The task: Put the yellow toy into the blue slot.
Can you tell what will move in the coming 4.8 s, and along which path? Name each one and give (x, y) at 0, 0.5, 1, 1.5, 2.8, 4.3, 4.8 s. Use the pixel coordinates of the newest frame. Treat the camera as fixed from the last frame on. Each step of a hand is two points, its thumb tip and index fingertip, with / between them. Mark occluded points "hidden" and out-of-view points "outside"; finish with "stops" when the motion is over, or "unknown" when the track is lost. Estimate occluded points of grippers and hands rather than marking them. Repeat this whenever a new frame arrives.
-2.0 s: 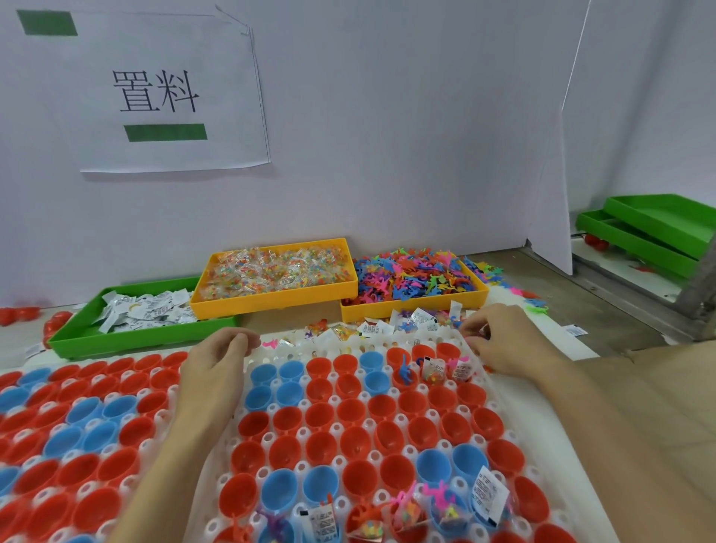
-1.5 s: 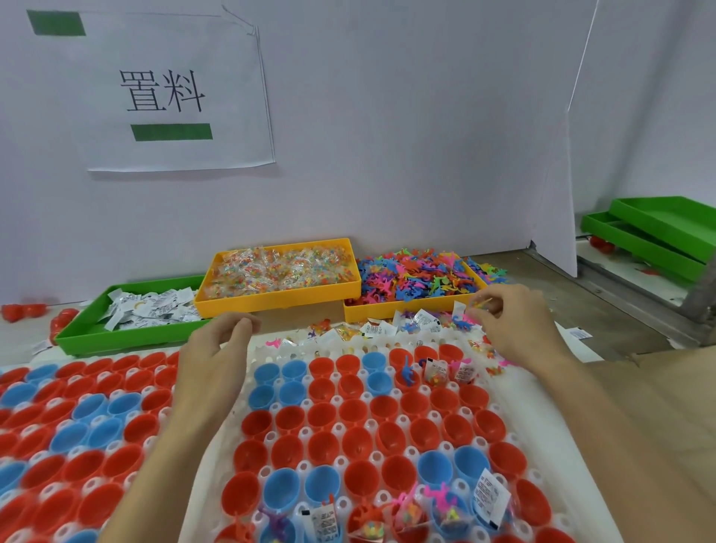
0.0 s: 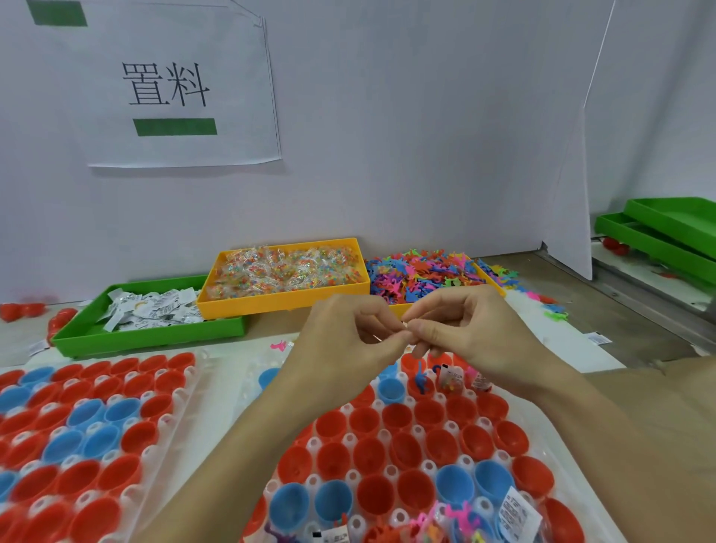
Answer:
small clear-wrapped yellow toy: (405, 326) (403, 329) (405, 338) (424, 376) (422, 383) (422, 383) hidden
folded white paper slip: hidden hidden hidden hidden hidden (409, 334) (423, 376)
left hand: (406, 332)/(405, 339) (406, 338)/(400, 338) (401, 347)/(400, 349) (386, 343)/(383, 331) (376, 327)/(382, 324) (409, 343)/(407, 342) (399, 345)/(397, 342)
right hand: (407, 325)/(403, 322) (412, 332)/(406, 324) (409, 332)/(407, 332) (421, 359)/(414, 365) (458, 303)/(446, 309) (409, 339)/(409, 342) (420, 368)/(428, 375)

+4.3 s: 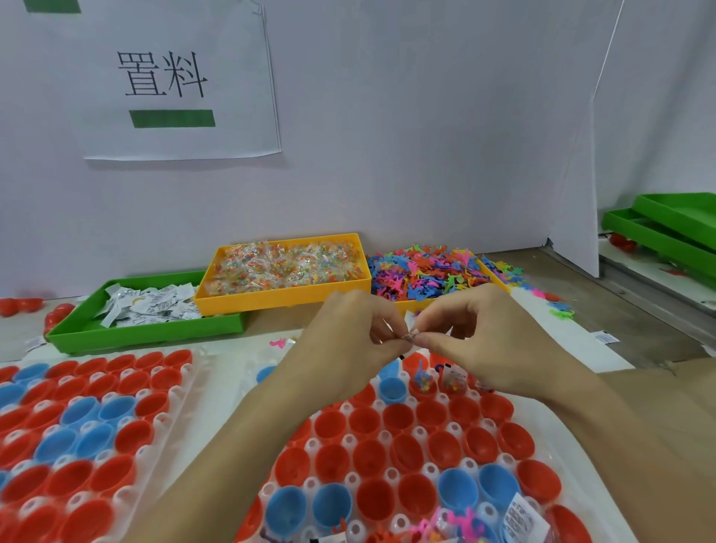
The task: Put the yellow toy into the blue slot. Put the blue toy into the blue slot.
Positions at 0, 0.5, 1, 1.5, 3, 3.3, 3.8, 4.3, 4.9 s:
folded white paper slip: (411, 333) (425, 375) (424, 381) stops
dark blue plastic toy: hidden hidden hidden hidden hidden (519, 334) (464, 345) (395, 360) (391, 377)
left hand: (411, 341)/(409, 341) (400, 344)/(399, 341) (400, 344)/(401, 339) (414, 383)/(424, 382) (331, 317)/(346, 327) (336, 315)/(351, 322) (417, 342)/(411, 326) (395, 359)/(395, 355) (383, 363)/(386, 366)
right hand: (411, 337)/(411, 341) (422, 368)/(431, 375) (416, 371)/(417, 375) (416, 368)/(410, 372) (505, 363)/(504, 350) (525, 323)/(511, 331) (407, 335)/(401, 329) (443, 299)/(432, 292) (524, 321)/(505, 320)

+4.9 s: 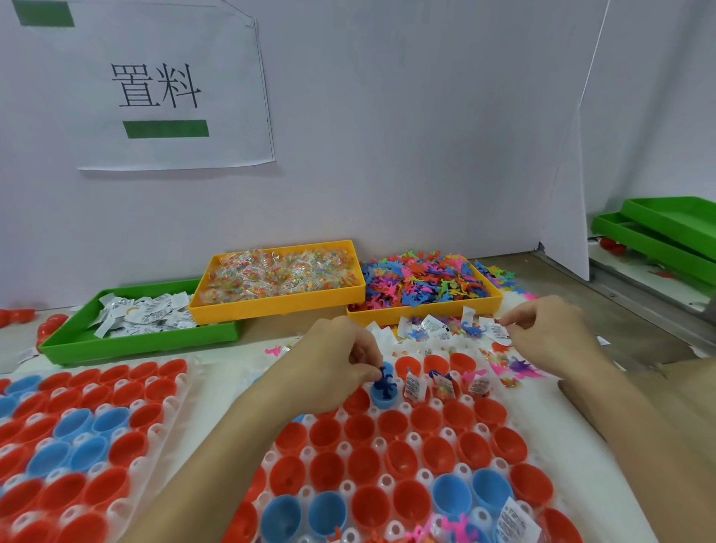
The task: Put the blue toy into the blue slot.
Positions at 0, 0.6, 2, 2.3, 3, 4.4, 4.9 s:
left hand: (378, 369)/(381, 373) (383, 357)/(389, 364) (384, 343)/(390, 348) (385, 340)/(391, 348) (387, 343)/(390, 351) (386, 319)/(396, 314) (395, 328)/(399, 325)
right hand: (516, 325)/(497, 325) (482, 323)/(464, 321) (520, 318)/(505, 310) (517, 318)/(515, 310) (503, 321)/(502, 318) (400, 323)/(397, 308) (401, 329)/(398, 317)

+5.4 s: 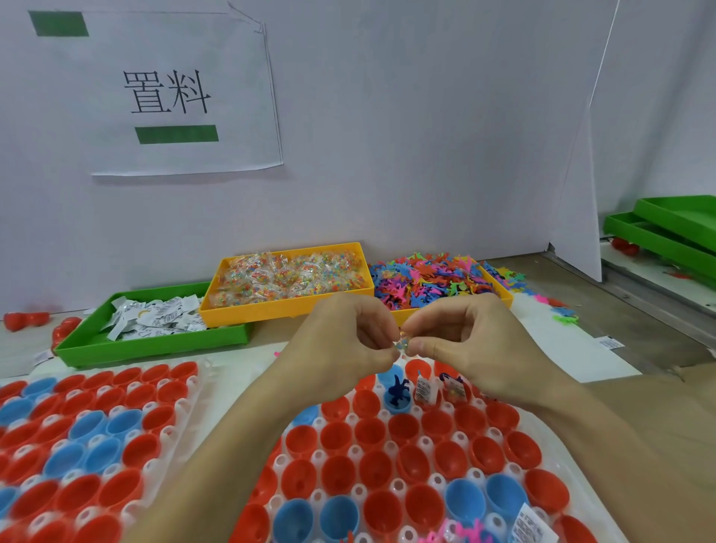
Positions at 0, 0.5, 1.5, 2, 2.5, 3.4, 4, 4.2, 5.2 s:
small clear-wrapped yellow toy: (402, 343) (400, 388) (401, 402) stops
folded white paper slip: hidden hidden hidden hidden (527, 327) (397, 375) (397, 391) (397, 392) (402, 398)
left hand: (397, 352)/(397, 344) (388, 354)/(390, 351) (411, 391)/(412, 379) (407, 392)/(411, 380) (409, 391)/(414, 373) (385, 376)/(390, 352) (389, 380)/(398, 357) (391, 381)/(398, 357) (406, 399)/(415, 388)
right hand: (406, 346)/(402, 332) (407, 381)/(392, 368) (507, 288)/(495, 287) (515, 330)/(534, 332) (524, 323)/(527, 326) (398, 373)/(402, 377) (390, 389)/(392, 385) (389, 391)/(384, 382) (513, 337)/(505, 337)

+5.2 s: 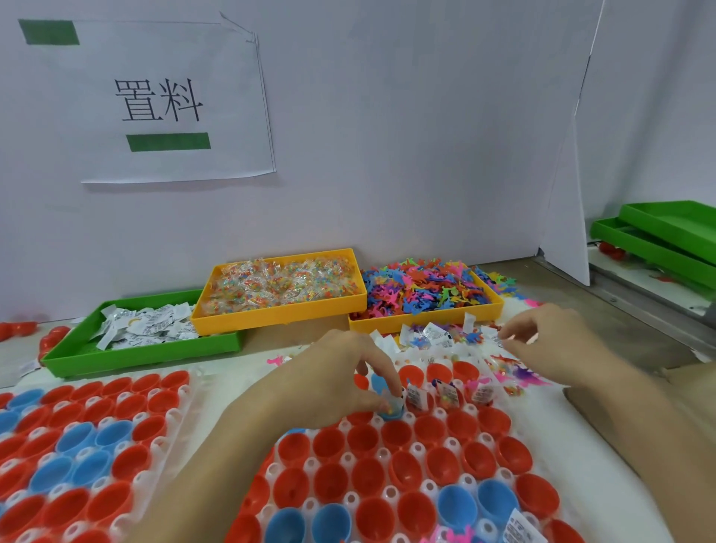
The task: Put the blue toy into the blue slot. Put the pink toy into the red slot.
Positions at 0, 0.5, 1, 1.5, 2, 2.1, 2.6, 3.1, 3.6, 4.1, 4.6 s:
purple plastic toy: (524, 375) (521, 374) (467, 357) (393, 335) (388, 333) (390, 334) (393, 331) (442, 309) (484, 318) hidden hidden
pink plastic toy: (534, 381) (526, 381) (522, 350) (387, 341) (390, 345) (387, 343) (347, 354) (358, 373) (367, 389) (358, 399) (358, 399)
left hand: (399, 405)/(408, 394) (386, 379)/(394, 358) (380, 362)/(387, 353) (424, 346)/(413, 324) (383, 347)/(395, 330) (383, 345)/(395, 333) (360, 365)/(366, 369) (366, 386)/(372, 388) (370, 394)/(369, 378) (368, 344)/(368, 344) (363, 338)/(368, 342)
right hand: (504, 341)/(496, 342) (527, 384)/(515, 367) (527, 337)/(524, 356) (395, 338)/(387, 338) (397, 336)/(386, 332) (398, 335)/(387, 331) (400, 328)/(395, 333) (448, 308)/(443, 312) (491, 313)/(484, 318) (489, 332)/(469, 319) (487, 359)/(457, 335)

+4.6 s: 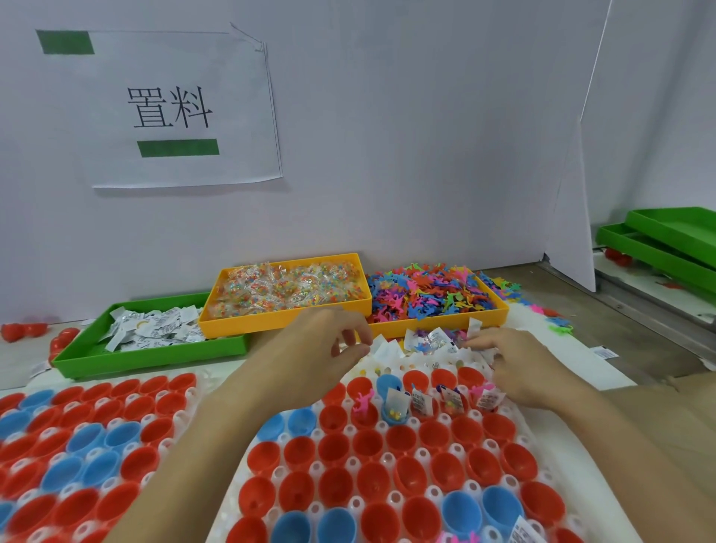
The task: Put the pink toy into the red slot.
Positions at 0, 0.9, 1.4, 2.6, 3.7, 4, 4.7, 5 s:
small clear-wrapped toy: hidden (489, 352) (442, 320) (391, 352) (365, 389) (365, 402) stops
left hand: (368, 342)/(374, 347) (367, 342)/(373, 347) (389, 342)/(392, 337) (404, 368)/(395, 358) (373, 376)/(371, 376) (378, 384)/(367, 385) (378, 391)/(363, 391) (382, 382)/(361, 388)
right hand: (491, 365)/(462, 341) (494, 357)/(486, 352) (441, 335)/(439, 304) (398, 358)/(394, 341) (435, 320)/(420, 313) (437, 317)/(423, 311) (473, 304)/(455, 305) (479, 302)/(461, 302)

